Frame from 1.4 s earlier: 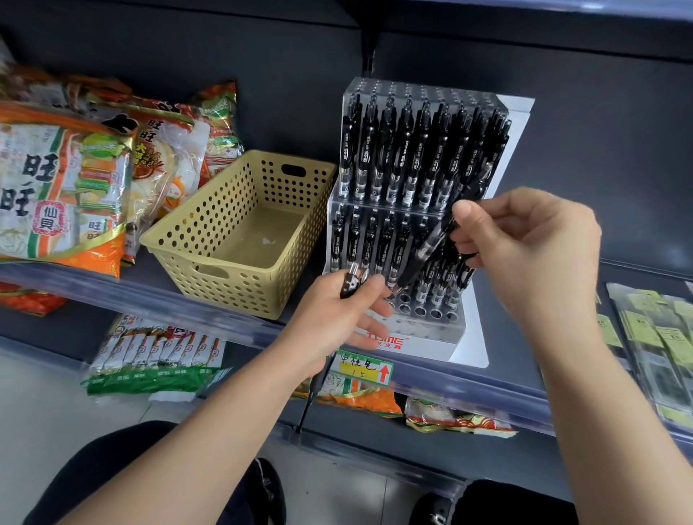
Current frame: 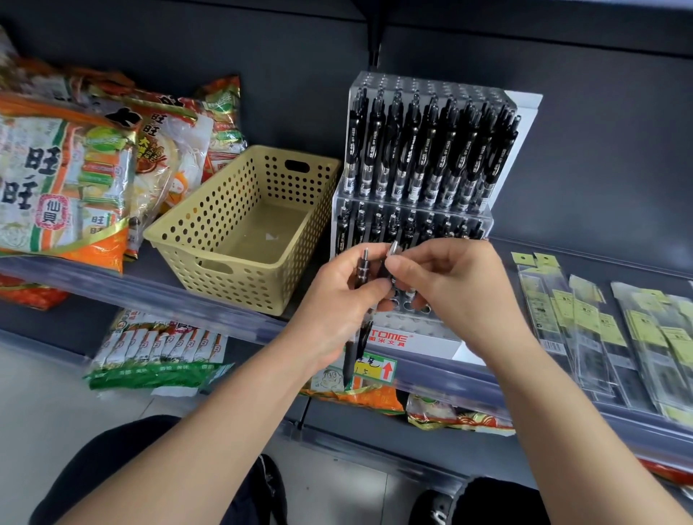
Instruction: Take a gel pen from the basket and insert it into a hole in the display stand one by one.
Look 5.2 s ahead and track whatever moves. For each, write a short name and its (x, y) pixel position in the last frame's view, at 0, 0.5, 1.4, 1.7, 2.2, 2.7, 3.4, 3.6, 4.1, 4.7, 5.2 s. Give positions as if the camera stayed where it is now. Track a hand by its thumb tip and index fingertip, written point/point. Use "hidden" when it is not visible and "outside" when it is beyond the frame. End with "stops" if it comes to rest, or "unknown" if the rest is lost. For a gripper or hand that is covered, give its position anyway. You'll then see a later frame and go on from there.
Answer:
black gel pen: (377, 300) (376, 274) (414, 250) (403, 260) (398, 269) hidden hidden hidden hidden hidden hidden
black gel pen: (355, 314) (326, 314) (336, 310) (352, 294) (352, 289) (361, 287) (395, 243) (396, 243) (385, 267) (379, 270) hidden
left hand: (389, 280)/(403, 250) (340, 242)/(346, 244) (347, 259)/(359, 256) (367, 264)/(370, 251) (372, 262)/(363, 242) (381, 263)/(363, 241) (369, 239)/(365, 235) (363, 254)/(364, 249) (371, 277)/(371, 269) (363, 286)/(366, 276) (367, 300)/(371, 293)
right hand: (387, 256)/(390, 267) (390, 298)/(371, 259) (418, 224)/(430, 243) (408, 236)/(424, 270) (402, 245)/(425, 279) (386, 257)/(402, 271) (398, 225)/(402, 230) (399, 225)/(403, 231) (383, 252)/(390, 269) (382, 252)/(401, 283) (392, 284)/(398, 299)

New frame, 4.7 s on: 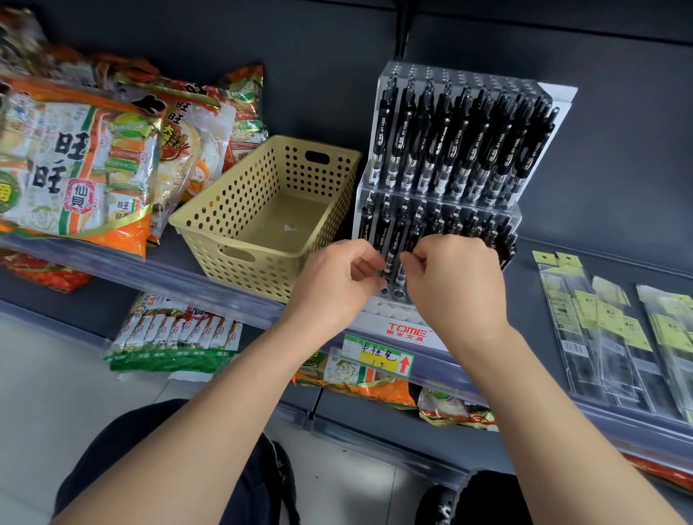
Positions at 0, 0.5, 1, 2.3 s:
left hand: (385, 278)/(389, 268) (388, 293)/(391, 286) (375, 279)/(378, 280) (382, 294)/(382, 279)
right hand: (406, 245)/(426, 277) (415, 277)/(420, 293) (424, 294)/(413, 297) (456, 324)/(468, 324)

